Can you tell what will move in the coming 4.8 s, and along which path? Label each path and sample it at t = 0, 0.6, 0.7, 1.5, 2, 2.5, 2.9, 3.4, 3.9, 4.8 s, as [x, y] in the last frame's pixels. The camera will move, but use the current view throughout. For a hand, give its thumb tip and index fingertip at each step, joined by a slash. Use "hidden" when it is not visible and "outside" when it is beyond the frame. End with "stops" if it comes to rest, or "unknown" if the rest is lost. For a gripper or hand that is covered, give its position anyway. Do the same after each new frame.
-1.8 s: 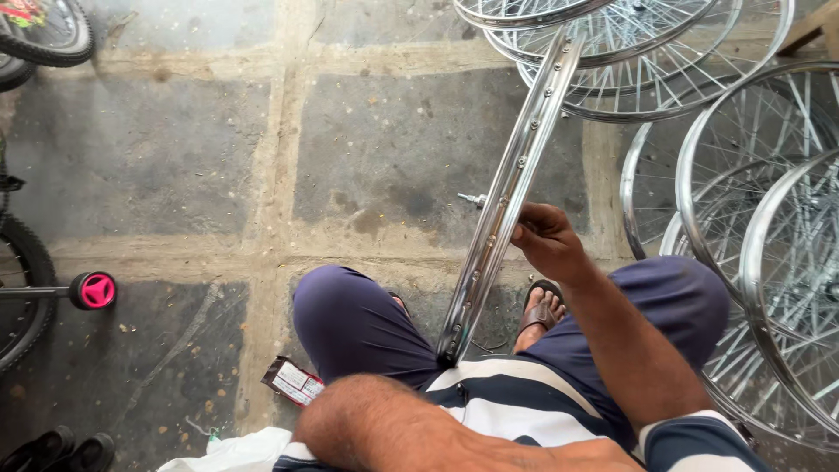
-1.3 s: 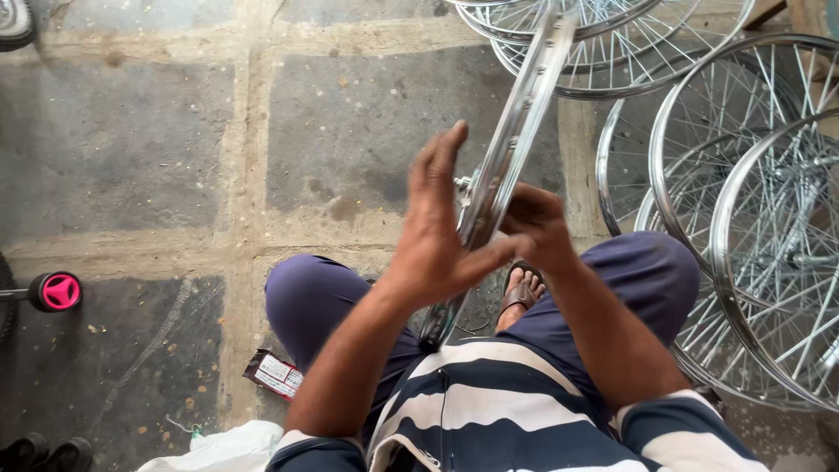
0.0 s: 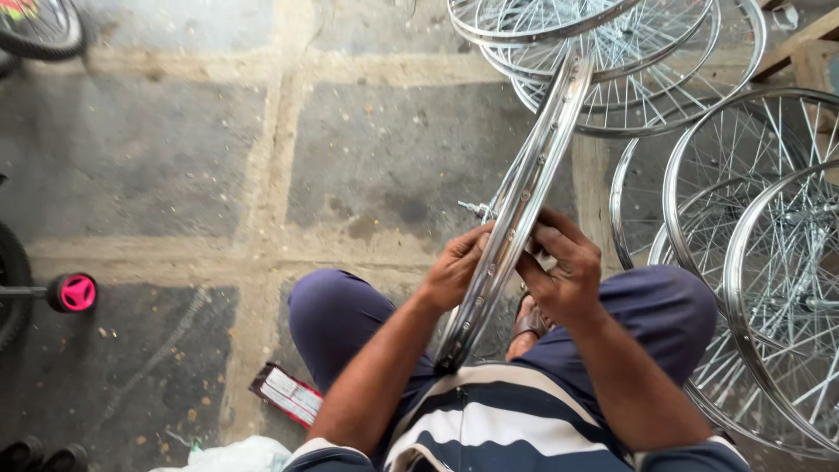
small metal spoke wrench: [544, 261] [555, 256] [545, 263] [543, 243] [550, 247] [547, 243] [545, 239] [543, 259] [543, 258] hidden
left hand: [484, 239]/[508, 227] [497, 245]/[520, 236] [498, 240]/[521, 240] [490, 242]/[516, 228] [491, 234]/[510, 235] [494, 230]/[513, 227] [499, 223]/[520, 226] [503, 239]/[524, 237] [487, 240]/[511, 238] [502, 281]/[479, 194]
right hand: [513, 255]/[519, 228] [508, 249]/[523, 221] [514, 267]/[513, 233] [501, 236]/[516, 215] [509, 232]/[527, 230] [503, 227]/[522, 218] [513, 246]/[512, 211] [522, 272]/[513, 229] [512, 263]/[503, 226] [524, 269]/[525, 250]

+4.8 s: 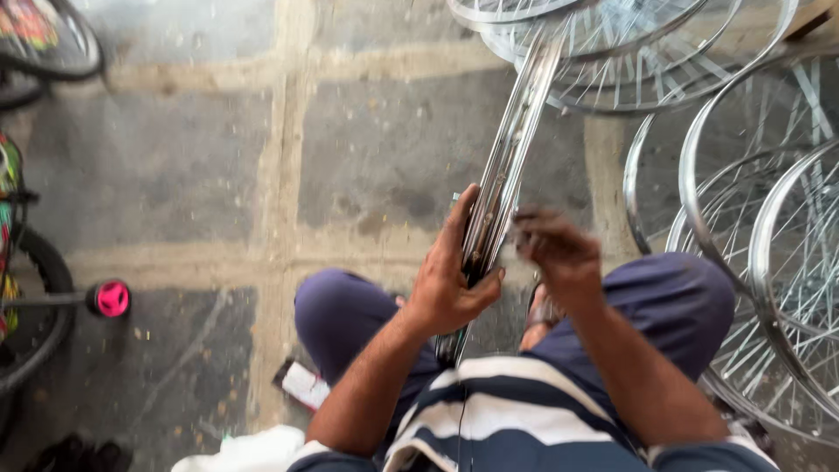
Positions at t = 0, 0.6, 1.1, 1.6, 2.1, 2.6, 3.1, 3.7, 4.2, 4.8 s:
chrome spoked bicycle wheel: [498, 199] [498, 188] [494, 202] [498, 192] [501, 189] [512, 185] [507, 189] [500, 192] [516, 195] [508, 202]
left hand: [497, 270]/[466, 181] [514, 279]/[450, 189] [512, 280]/[441, 191] [514, 279]/[442, 191] [515, 281]/[448, 191] [517, 281]/[452, 189] [520, 284]/[454, 194] [531, 244]/[466, 142] [513, 279]/[477, 188] [513, 282]/[466, 193]
right hand: [524, 254]/[524, 235] [503, 223]/[506, 199] [500, 235]/[497, 203] [489, 230]/[482, 202] [504, 221]/[502, 181] [486, 213]/[511, 198] [496, 226]/[501, 187] [520, 247]/[514, 192] [534, 222]/[536, 205] [492, 228]/[515, 208]

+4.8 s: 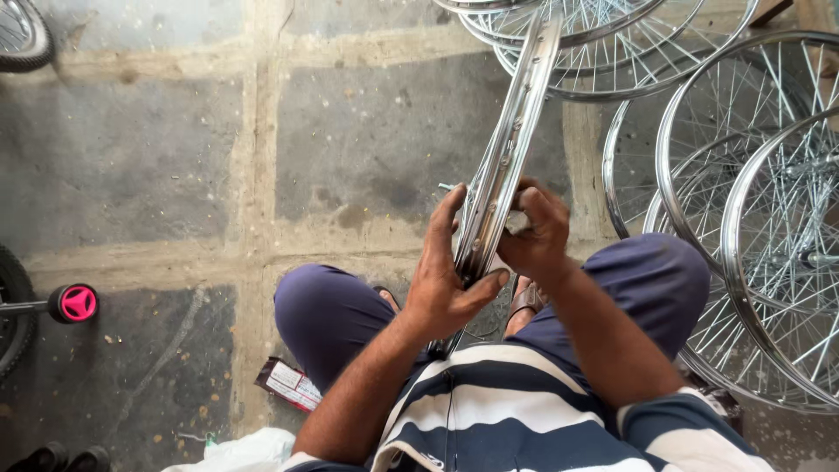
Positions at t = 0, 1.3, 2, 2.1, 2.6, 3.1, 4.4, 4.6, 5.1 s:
chrome spoked bicycle wheel: [497, 191] [433, 160] [494, 205] [495, 219] [472, 238] [453, 215] [456, 205] [450, 206] [457, 207]
small metal spoke wrench: [516, 220] [659, 129] [598, 222] [559, 216] [464, 239] hidden hidden hidden hidden
left hand: [504, 273]/[454, 183] [403, 195]/[351, 138] [469, 257]/[445, 212] [474, 268]/[451, 224] [456, 169]/[430, 139] [460, 113]/[446, 71] [489, 95]/[477, 70] stops
right hand: [481, 218]/[504, 197] [649, 142]/[667, 142] [594, 248]/[613, 229] [557, 245]/[573, 226] [461, 245]/[450, 232] [452, 272]/[426, 235] [437, 251]/[431, 220] [444, 258]/[432, 224] [477, 262]/[451, 236]

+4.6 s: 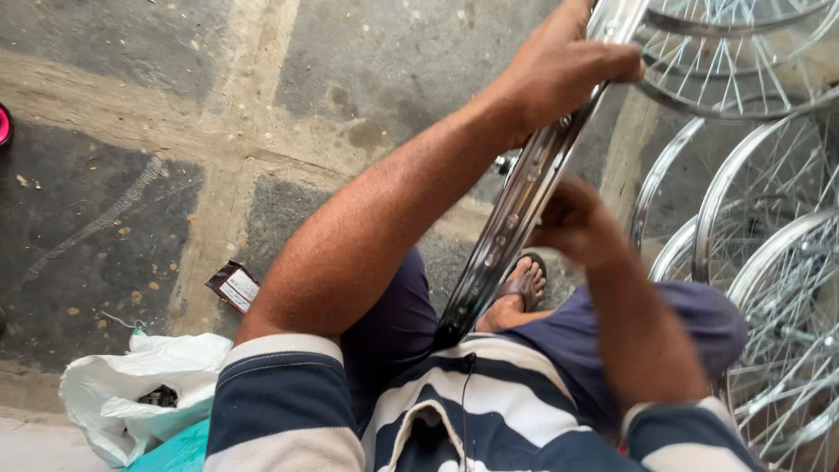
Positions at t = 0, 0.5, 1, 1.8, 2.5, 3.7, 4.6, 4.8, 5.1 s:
chrome spoked bicycle wheel: [535, 173] [544, 177] [545, 182] [548, 174] [546, 178] [549, 171] [531, 188] [540, 183] [540, 193]
left hand: [639, 59]/[619, 26] [645, 68]/[626, 21] [655, 75]/[639, 59] [647, 79]/[628, 64] [646, 79]/[629, 44] [628, 35]/[630, 13] [603, 32]/[613, 39] [583, 40]/[590, 50] [593, 44]/[598, 58]
right hand: [514, 229]/[510, 187] [546, 244]/[526, 207] [502, 212]/[494, 191] [538, 249]/[543, 227] [503, 222]/[498, 206] [537, 229]/[537, 206] [515, 245]/[490, 217] [506, 232]/[523, 212] [488, 230]/[488, 206]

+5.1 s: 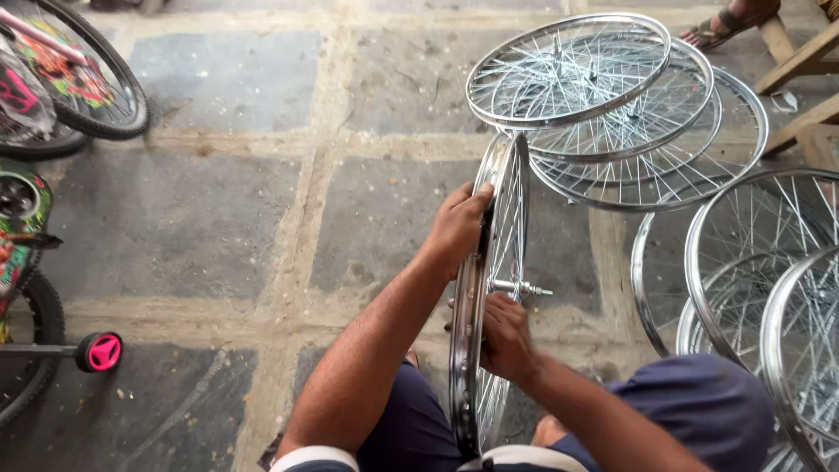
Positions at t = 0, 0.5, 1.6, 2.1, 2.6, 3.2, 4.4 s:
chrome spoked bicycle wheel: [489, 286] [494, 277] [510, 271] [501, 270] [490, 268] [496, 264] [504, 277]
left hand: [486, 181]/[500, 187] [486, 186]/[496, 196] [507, 180]/[521, 178] [521, 165]/[537, 185] [513, 168]/[509, 144] [527, 165]/[521, 150] [528, 190]/[517, 187]
right hand: [458, 324]/[452, 304] [461, 333]/[476, 325] [490, 348]/[478, 314] [503, 325]/[494, 300] [502, 326]/[496, 308] [484, 288]/[487, 268] [509, 324]/[509, 304]

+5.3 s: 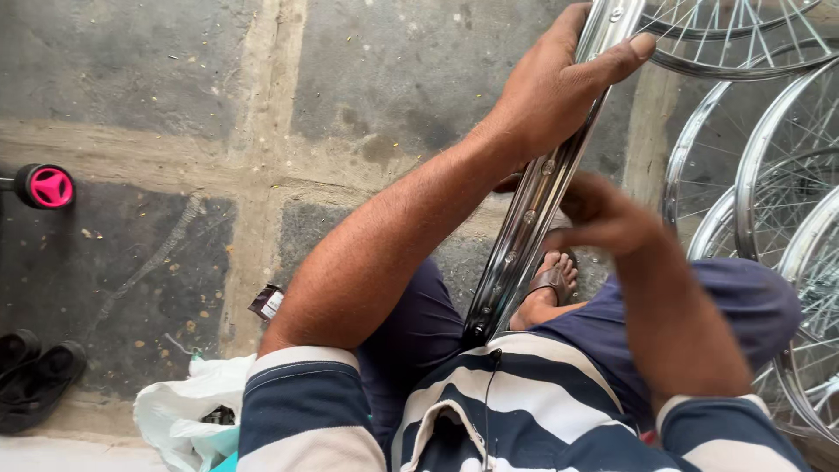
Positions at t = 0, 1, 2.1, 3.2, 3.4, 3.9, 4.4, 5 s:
chrome spoked bicycle wheel: [545, 170] [529, 172] [553, 168] [560, 170] [558, 171] [554, 173] [539, 187] [549, 163]
left hand: [641, 49]/[610, 10] [609, 14]/outside [641, 50]/[608, 3] [647, 55]/[616, 10] [649, 53]/[616, 2] [647, 52]/[614, 1] [621, 33]/outside [619, 26]/outside
right hand: [528, 234]/[516, 190] [521, 232]/[529, 200] [549, 217]/[541, 199] [539, 239]/[531, 202] [539, 213]/[560, 204] [532, 220]/[524, 191] [543, 248]/[534, 229] [538, 207]/[539, 176]

